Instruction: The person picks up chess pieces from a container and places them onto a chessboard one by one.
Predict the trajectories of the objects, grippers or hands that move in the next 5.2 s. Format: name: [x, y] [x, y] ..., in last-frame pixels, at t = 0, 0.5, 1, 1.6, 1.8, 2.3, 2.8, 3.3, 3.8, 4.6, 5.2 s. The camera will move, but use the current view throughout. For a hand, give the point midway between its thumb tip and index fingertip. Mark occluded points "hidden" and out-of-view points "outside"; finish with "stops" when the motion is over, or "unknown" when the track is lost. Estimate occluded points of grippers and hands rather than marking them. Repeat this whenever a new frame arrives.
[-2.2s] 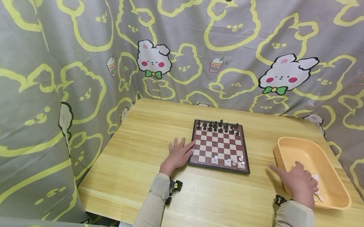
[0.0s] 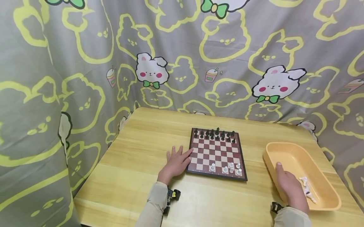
white chess pawn: hidden hidden hidden [252, 153] [246, 150] [236, 150] [230, 156] [229, 159] [228, 161] [226, 163] [225, 164]
right hand: [282, 170] [284, 164] [283, 158] [257, 153] [248, 153] [240, 153] [234, 158] [231, 161] [228, 161] [229, 164] [228, 165]

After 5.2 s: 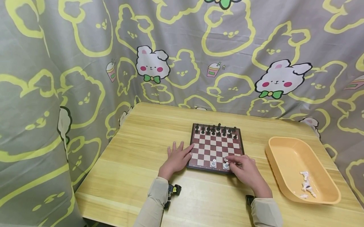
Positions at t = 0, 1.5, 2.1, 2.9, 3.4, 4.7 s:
right hand: [229, 162] [228, 162] [229, 161] [233, 157] [293, 156] [292, 170]

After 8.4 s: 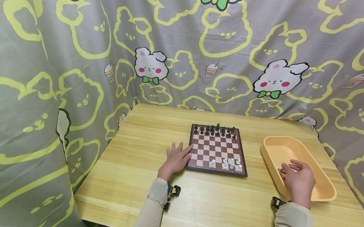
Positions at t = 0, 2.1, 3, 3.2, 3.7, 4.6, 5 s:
tall white chess piece: hidden [289, 162] [281, 155] [276, 155] [264, 156] [247, 149] [242, 151]
right hand: [290, 163] [294, 157] [287, 152] [281, 151] [269, 150] [248, 149] [242, 153]

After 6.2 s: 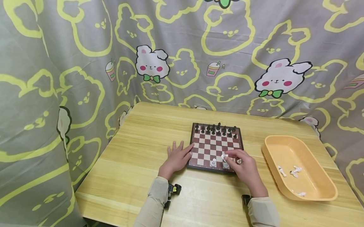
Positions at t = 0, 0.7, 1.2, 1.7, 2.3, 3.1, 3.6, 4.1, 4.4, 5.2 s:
tall white chess piece: [224, 156] [221, 162] [224, 158] [231, 152] [220, 162] [207, 163] stops
right hand: [227, 157] [223, 162] [228, 157] [235, 151] [224, 161] [210, 165] [208, 163] [208, 163] [208, 163] [266, 147]

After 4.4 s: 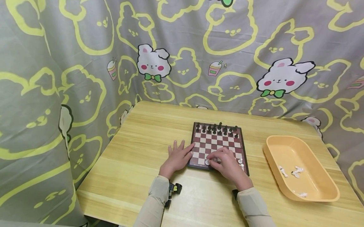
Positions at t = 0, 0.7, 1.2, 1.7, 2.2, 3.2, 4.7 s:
white chess pawn: hidden hidden hidden hidden [290, 157] [287, 156] [225, 154]
right hand: [209, 162] [267, 147] [276, 163] [275, 166] unknown

